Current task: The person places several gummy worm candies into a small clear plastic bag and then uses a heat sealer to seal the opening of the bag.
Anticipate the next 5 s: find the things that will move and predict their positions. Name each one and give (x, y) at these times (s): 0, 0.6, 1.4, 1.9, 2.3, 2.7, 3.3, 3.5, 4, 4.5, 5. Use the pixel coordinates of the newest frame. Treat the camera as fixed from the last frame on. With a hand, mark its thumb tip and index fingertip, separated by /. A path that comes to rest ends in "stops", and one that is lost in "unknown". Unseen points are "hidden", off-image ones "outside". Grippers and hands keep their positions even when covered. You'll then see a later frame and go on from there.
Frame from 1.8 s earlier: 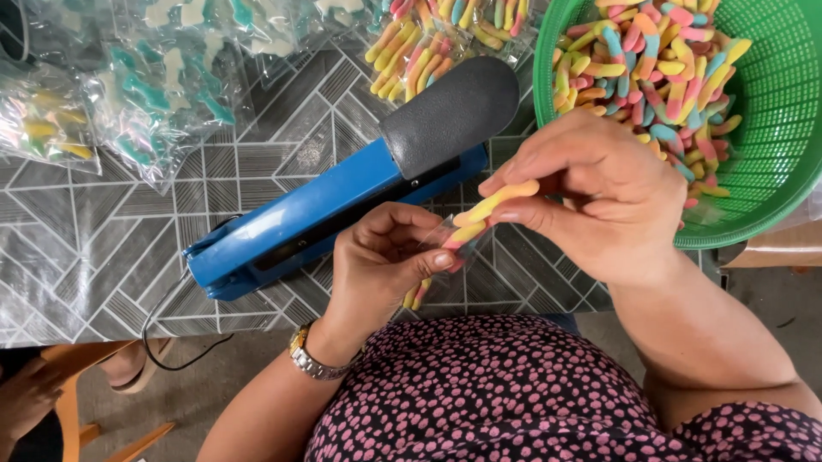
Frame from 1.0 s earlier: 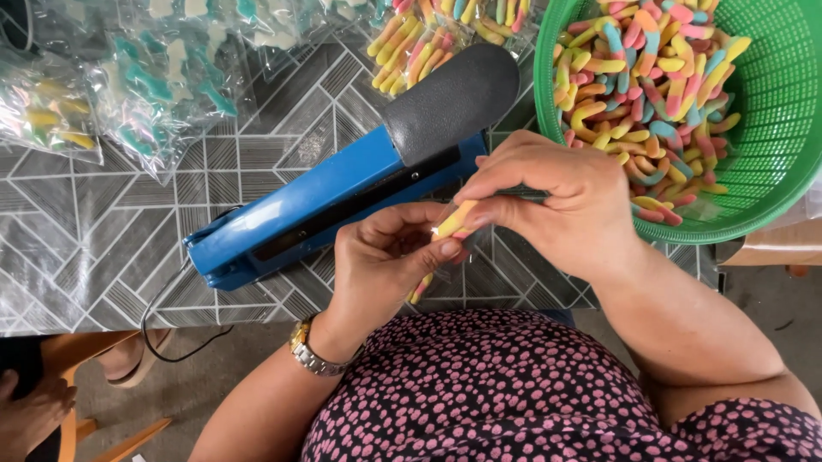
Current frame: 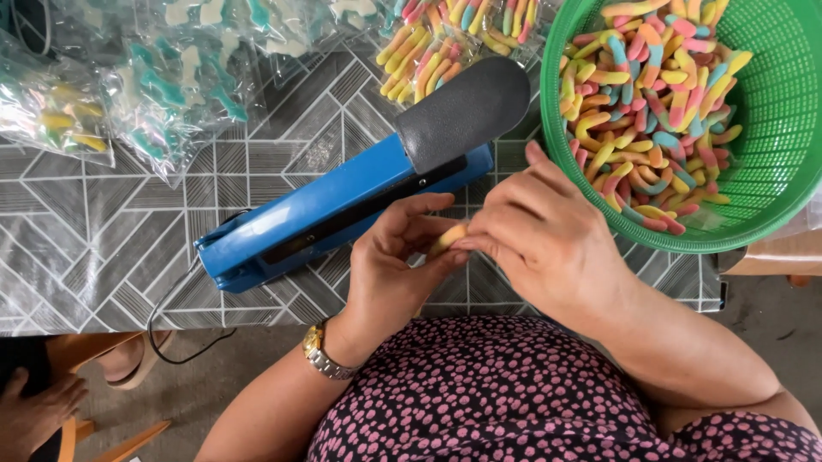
small bunch of gummy worms: (447, 240) (454, 253) (453, 252) (449, 250) (441, 240) (428, 248) (393, 259) (391, 255) (367, 255) (348, 250) (356, 240)
small clear plastic bag with gummy worms: (443, 253) (450, 266) (448, 270) (445, 266) (438, 257) (428, 269) (396, 280) (395, 274) (385, 277) (367, 274) (371, 267)
left hand: (467, 257)/(447, 202) (464, 282)/(468, 248) (464, 273)/(476, 260) (462, 266)/(471, 241) (452, 248)/(451, 236) (445, 262)/(448, 234) (388, 250)/(407, 249) (368, 245)/(388, 234) (391, 271)/(367, 228) (376, 250)/(374, 256) (379, 257)/(390, 258)
right hand: (459, 237)/(476, 232) (483, 219)/(495, 231) (480, 232)/(485, 236) (461, 244)/(469, 239) (467, 256)/(473, 173) (441, 233)/(450, 211) (401, 231)/(404, 232) (392, 225)/(398, 229) (374, 229)/(379, 231) (366, 315)/(323, 231) (360, 269)/(333, 179)

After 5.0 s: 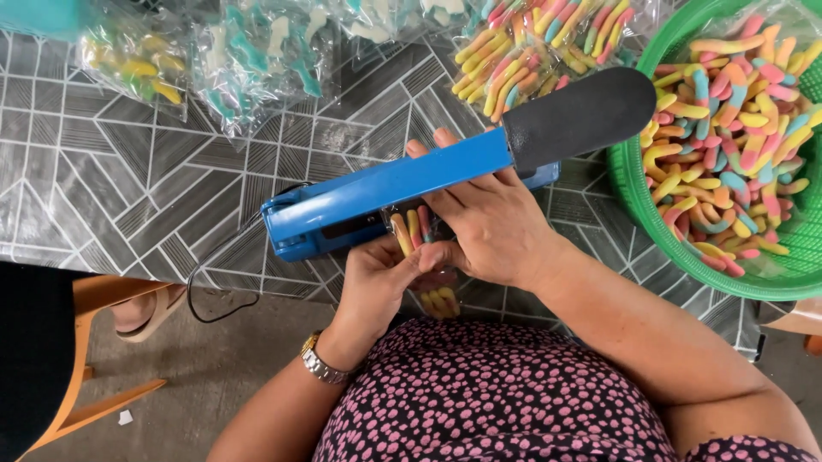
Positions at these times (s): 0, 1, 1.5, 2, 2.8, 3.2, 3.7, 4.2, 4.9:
left hand: (435, 251)/(441, 254) (430, 249)/(437, 266) (429, 251)/(434, 270) (434, 249)/(440, 261) (423, 248)/(431, 247) (424, 249)/(434, 259) (420, 248)/(435, 256) (424, 251)/(438, 268) (428, 250)/(438, 267)
right hand: (415, 260)/(406, 167) (473, 439)/(434, 432) (503, 421)/(448, 410) (499, 447)/(463, 453) (425, 289)/(396, 227) (401, 264)/(374, 200) (434, 265)/(404, 177) (426, 210)/(437, 136) (454, 81)/(491, 68)

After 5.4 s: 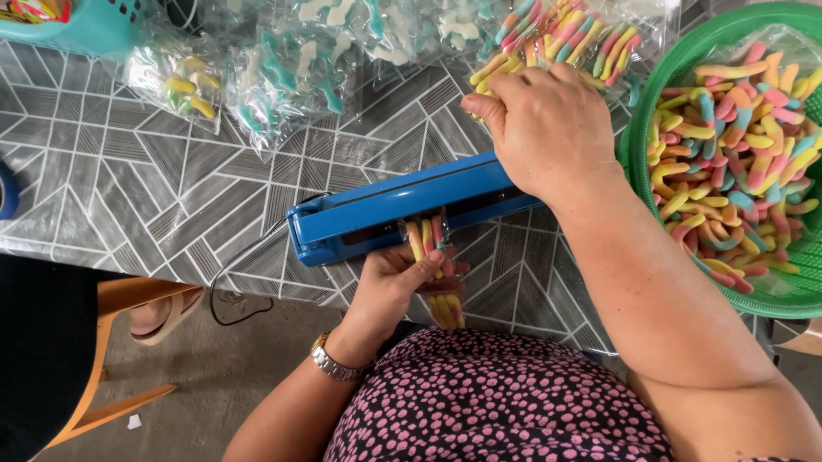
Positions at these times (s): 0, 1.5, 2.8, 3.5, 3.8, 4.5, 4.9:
left hand: (441, 256)/(448, 275) (450, 275)/(459, 265) (452, 277)/(458, 274) (453, 273)/(461, 272) (453, 275)/(458, 261) (466, 267)/(463, 269) (453, 273)/(449, 273)
right hand: (472, 103)/(492, 92) (492, 108)/(486, 102) (472, 118)/(484, 113) (475, 96)/(482, 90) (505, 97)/(500, 91) (478, 250)/(443, 206) (438, 251)/(424, 230)

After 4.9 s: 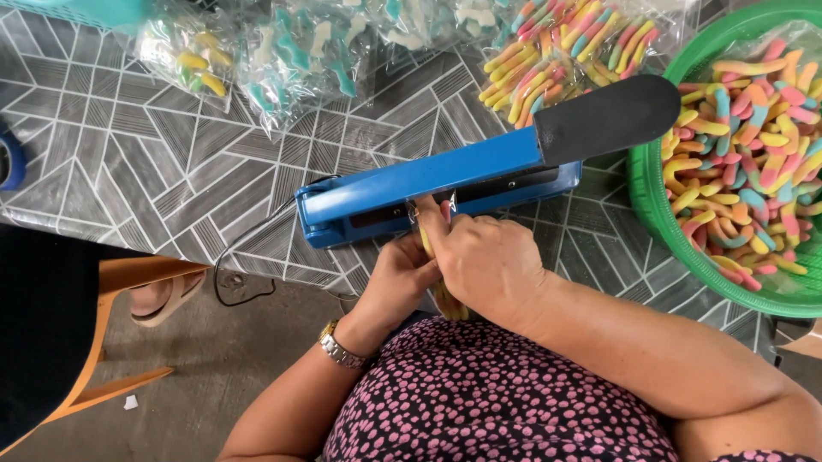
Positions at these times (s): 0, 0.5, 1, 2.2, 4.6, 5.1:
small bunch of gummy worms: (430, 227) (430, 230) (434, 227) (479, 283) hidden hidden
small clear plastic bag with gummy worms: (439, 258) (439, 258) (441, 255) (478, 285) hidden hidden
left hand: (461, 257)/(456, 257) (463, 258)/(455, 268) (472, 249)/(467, 260) (503, 304)/(503, 285) (230, 222)/(221, 235) outside
right hand: (446, 233)/(433, 212) (443, 237)/(421, 206) (477, 184)/(484, 205) (512, 274)/(508, 273) outside outside

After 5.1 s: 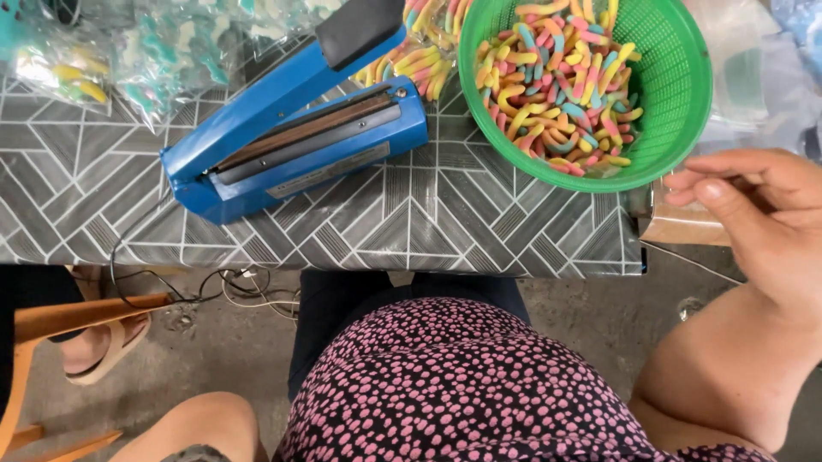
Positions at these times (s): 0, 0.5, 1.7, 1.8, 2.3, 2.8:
empty clear plastic bag: hidden hidden hidden hidden (791, 4) (435, 207)
left hand: (117, 435)/outside (450, 251)/(467, 226) (433, 210)/(450, 204) (432, 205)/(450, 197) (431, 188)/(448, 177) (374, 156)/(379, 139)
right hand: (703, 182)/(698, 161) (743, 169)/(736, 191) (715, 103)/(792, 109) (709, 108)/(769, 117) outside (521, 205)/(508, 209)

